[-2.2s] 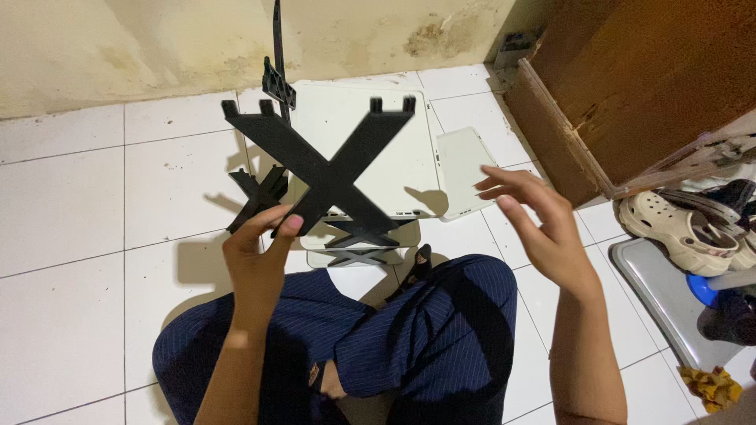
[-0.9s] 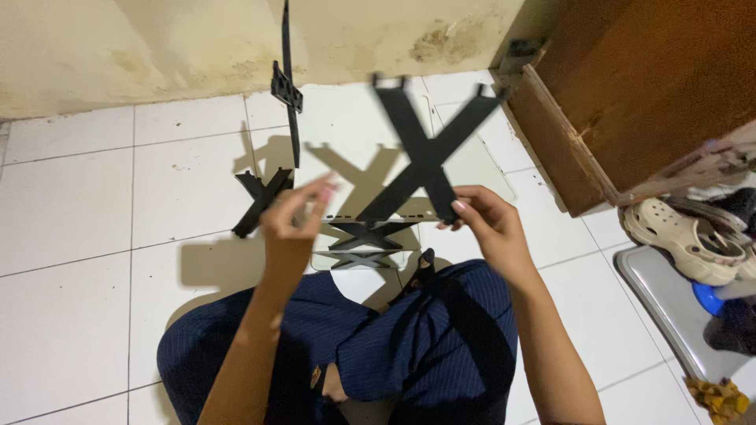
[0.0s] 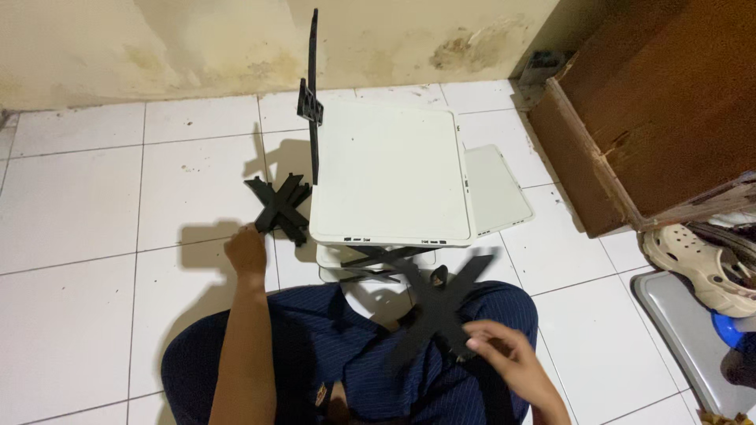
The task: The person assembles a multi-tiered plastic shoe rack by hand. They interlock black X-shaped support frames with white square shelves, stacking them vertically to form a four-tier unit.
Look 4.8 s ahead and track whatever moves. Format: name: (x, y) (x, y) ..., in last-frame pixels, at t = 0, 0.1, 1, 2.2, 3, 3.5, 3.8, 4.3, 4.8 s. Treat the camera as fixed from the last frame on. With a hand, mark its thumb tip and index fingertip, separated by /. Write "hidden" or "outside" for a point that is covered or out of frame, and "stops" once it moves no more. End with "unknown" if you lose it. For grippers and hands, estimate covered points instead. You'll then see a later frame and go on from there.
black X-shaped support frame: (438, 309) (409, 336) (406, 161) (391, 180) stops
black X-shaped support frame: (278, 204) (279, 204) (126, 251) (390, 257) (422, 240) (403, 209) stops
left hand: (261, 233)/(253, 233) (264, 231)/(254, 226) (221, 254)/(208, 253) (439, 288)/(434, 278) (389, 264)/(385, 240) (357, 228)/(370, 212) (357, 230)/(369, 214) (353, 223)/(374, 208) (353, 225)/(374, 209)
right hand: (471, 341)/(463, 329) (453, 357)/(443, 349) (444, 196)/(435, 197) (435, 277)/(426, 245) (443, 205)/(455, 162) (402, 226)/(395, 214) (403, 222)/(398, 216) (403, 220)/(398, 213) (397, 206)/(390, 211)

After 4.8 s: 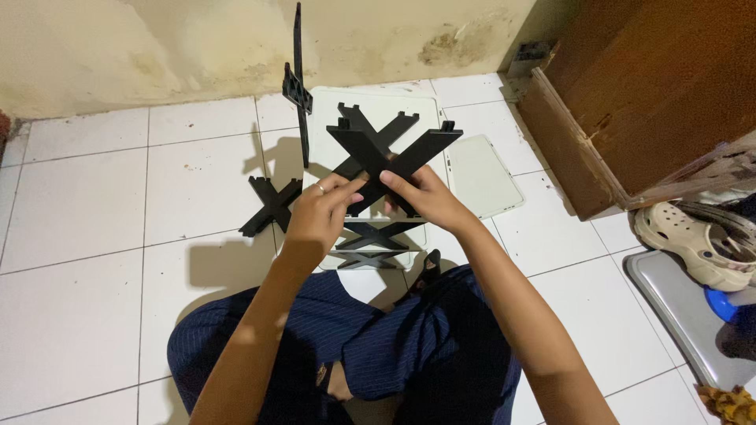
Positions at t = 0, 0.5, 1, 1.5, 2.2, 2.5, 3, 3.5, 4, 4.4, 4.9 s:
black X-shaped support frame: (377, 135) (377, 135) (377, 135) (377, 135) (377, 135) (377, 135) (377, 135) (378, 144) (418, 115) (483, 91) (438, 142)
black X-shaped support frame: (389, 172) (390, 180) (390, 188) (389, 189) (387, 190) (384, 189) (384, 192) (394, 193) (381, 190) (315, 153) (301, 136)
white and black tiered shoe rack: (373, 220) (373, 220) (373, 220) (373, 220) (373, 220) (373, 220) (373, 220) (373, 220) (366, 192) (361, 181) (367, 184)
left hand: (346, 196)/(364, 180) (347, 199)/(365, 182) (349, 210)/(360, 193) (349, 210)/(359, 195) (347, 211)/(358, 195) (346, 210)/(358, 193) (344, 212)/(358, 195) (402, 216)/(344, 185) (409, 205)/(341, 178) (350, 182)/(285, 130) (320, 167)/(300, 95)
right hand: (385, 176)/(380, 183) (389, 180)/(388, 197) (387, 191)/(380, 188) (386, 192)/(380, 193) (384, 193)/(374, 191) (384, 191)/(377, 195) (383, 206)/(376, 189) (384, 155)/(394, 126) (426, 135)/(432, 95) (479, 121)/(548, 61) (442, 161)/(443, 139)

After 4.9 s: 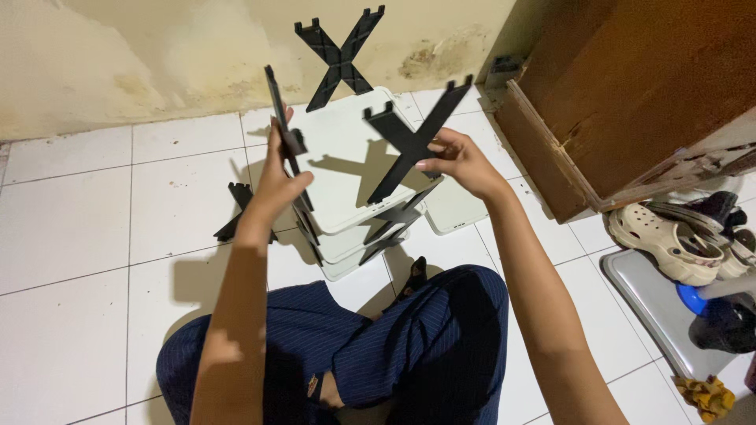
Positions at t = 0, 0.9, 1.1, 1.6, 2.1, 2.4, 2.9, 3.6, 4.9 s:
black X-shaped support frame: (415, 149) (398, 171) (404, 164) (401, 162) (397, 168) (396, 166) (399, 167) (400, 171) (401, 176)
black X-shaped support frame: (289, 148) (278, 136) (277, 134) (277, 135) (277, 136) (278, 134) (276, 133) (275, 126) (275, 126)
left hand: (308, 176)/(287, 111) (292, 168)/(281, 97) (291, 170)/(280, 99) (292, 170)/(281, 100) (292, 169)/(281, 98) (290, 169)/(283, 100) (289, 169)/(282, 100) (298, 174)/(239, 107) (370, 208)/(368, 202)
right hand: (421, 167)/(421, 147) (387, 181)/(385, 172) (386, 174)/(386, 169) (380, 168)/(388, 167) (376, 180)/(389, 178) (371, 178)/(384, 177) (374, 182)/(389, 181) (376, 185)/(389, 185) (378, 188)/(387, 184)

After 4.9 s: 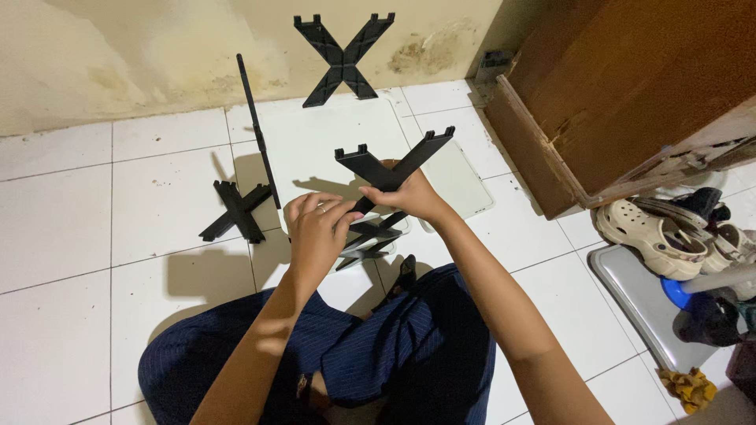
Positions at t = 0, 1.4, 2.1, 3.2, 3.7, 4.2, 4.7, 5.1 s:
black X-shaped support frame: (386, 183) (378, 183) (371, 183) (382, 187) stops
white square shelf: (455, 185) (455, 185) (455, 185) (607, 23) (497, 12) (427, 68) (396, 192) (401, 23)
left hand: (356, 212)/(353, 205) (345, 222)/(338, 209) (343, 220)/(339, 211) (306, 178)/(319, 164) (386, 191)/(335, 117) (247, 72)/(236, 15) (238, 61)/(275, 56) (300, 144)/(305, 140)
right hand: (364, 192)/(374, 187) (432, 225)/(441, 230) (432, 219)/(433, 232) (597, 141)/(610, 128) (449, 202)/(503, 155) (560, 123)/(518, 98) (509, 199)/(517, 119) (497, 63)/(511, 25)

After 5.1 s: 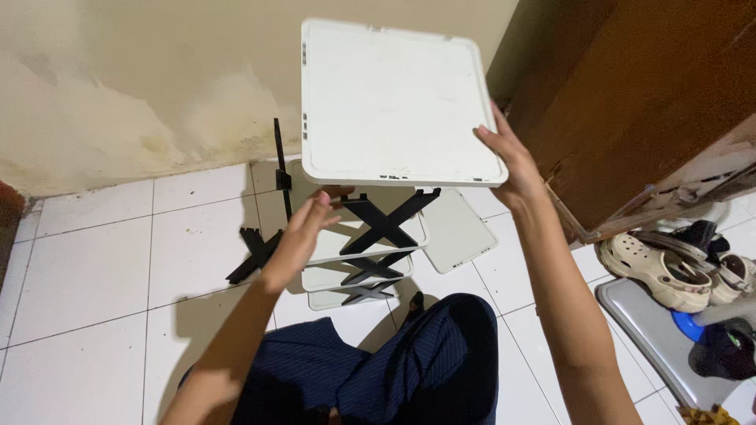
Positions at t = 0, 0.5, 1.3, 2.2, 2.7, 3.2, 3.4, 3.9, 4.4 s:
black X-shaped support frame: (385, 226) (385, 226) (385, 226) (385, 226) (385, 226) (385, 226) (385, 226) (372, 248) hidden
black X-shaped support frame: (283, 179) (283, 179) (283, 179) (283, 179) (283, 179) (283, 179) (289, 223) (288, 191) (356, 229)
white square shelf: (396, 109) (369, 134) (358, 141) (360, 148) (360, 146) (360, 144) (360, 147) (357, 144) (379, 140)
left hand: (321, 200)/(324, 195) (318, 196)/(338, 210) (327, 192)/(343, 207) (332, 198)/(346, 205) (333, 201)/(345, 206) (263, 206)/(276, 201) (283, 200)/(268, 173) (287, 191)/(290, 172) (362, 230)/(352, 224)
right hand: (473, 131)/(484, 100) (442, 142)/(448, 123) (433, 145)/(438, 125) (438, 160)/(442, 143) (440, 169)/(456, 141) (379, 220)/(368, 188) (351, 225)/(328, 191) (366, 224)/(347, 201) (435, 196)/(414, 185)

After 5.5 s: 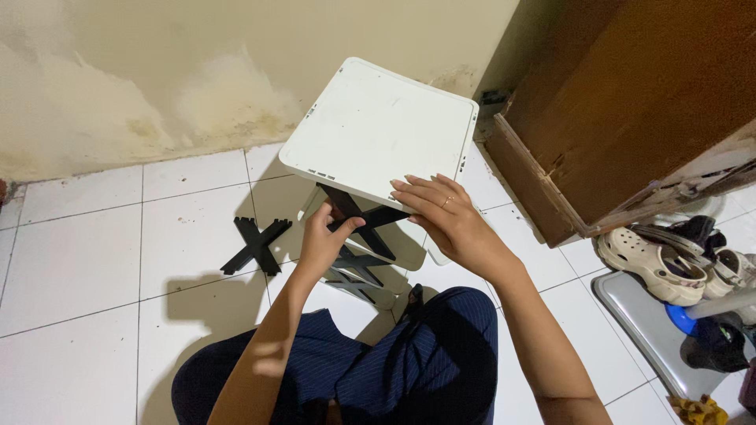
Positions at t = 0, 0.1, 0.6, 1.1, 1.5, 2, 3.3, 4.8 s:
black X-shaped support frame: (358, 220) (359, 219) (357, 223) (359, 227) (359, 227) (359, 227) (358, 223) (413, 229)
white and black tiered shoe rack: (366, 248) (366, 248) (366, 248) (366, 248) (366, 248) (366, 248) (365, 246) (348, 239)
white square shelf: (382, 130) (380, 129) (382, 130) (383, 130) (383, 136) (386, 131) (381, 134) (358, 134)
left hand: (366, 219)/(353, 210) (365, 220)/(353, 212) (366, 225)/(353, 214) (309, 189)/(298, 179) (311, 160)/(316, 158) (313, 166)/(317, 161) (300, 163)/(284, 130) (407, 248)/(396, 245)
right hand: (408, 222)/(394, 193) (407, 223)/(393, 195) (409, 220)/(393, 192) (413, 223)/(396, 195) (415, 229)/(399, 201) (411, 234)/(399, 203) (459, 135)/(462, 112) (469, 160)/(460, 116)

